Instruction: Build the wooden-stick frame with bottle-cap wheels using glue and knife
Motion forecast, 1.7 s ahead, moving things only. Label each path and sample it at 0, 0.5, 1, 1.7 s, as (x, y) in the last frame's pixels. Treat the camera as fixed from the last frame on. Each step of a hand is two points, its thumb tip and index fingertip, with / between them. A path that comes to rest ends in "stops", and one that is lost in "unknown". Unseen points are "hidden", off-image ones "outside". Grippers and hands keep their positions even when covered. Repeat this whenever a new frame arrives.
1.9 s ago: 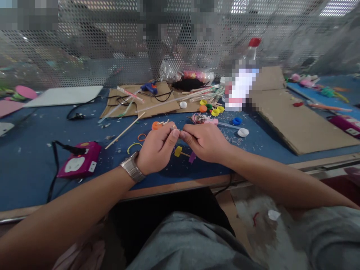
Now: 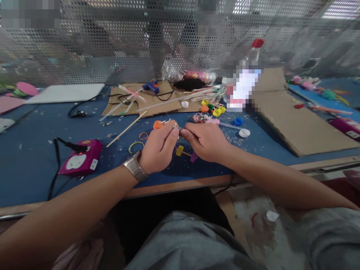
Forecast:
short wooden stick: (177, 127) (180, 131) (177, 127) (172, 122)
small craft knife: (180, 128) (181, 125) (181, 129) (187, 118)
left hand: (178, 128)/(174, 143) (182, 127)/(174, 144) (181, 128)/(176, 141) (179, 124)/(176, 134)
right hand: (178, 131)/(190, 141) (180, 128)/(192, 139) (178, 131)/(190, 142) (188, 116)/(197, 132)

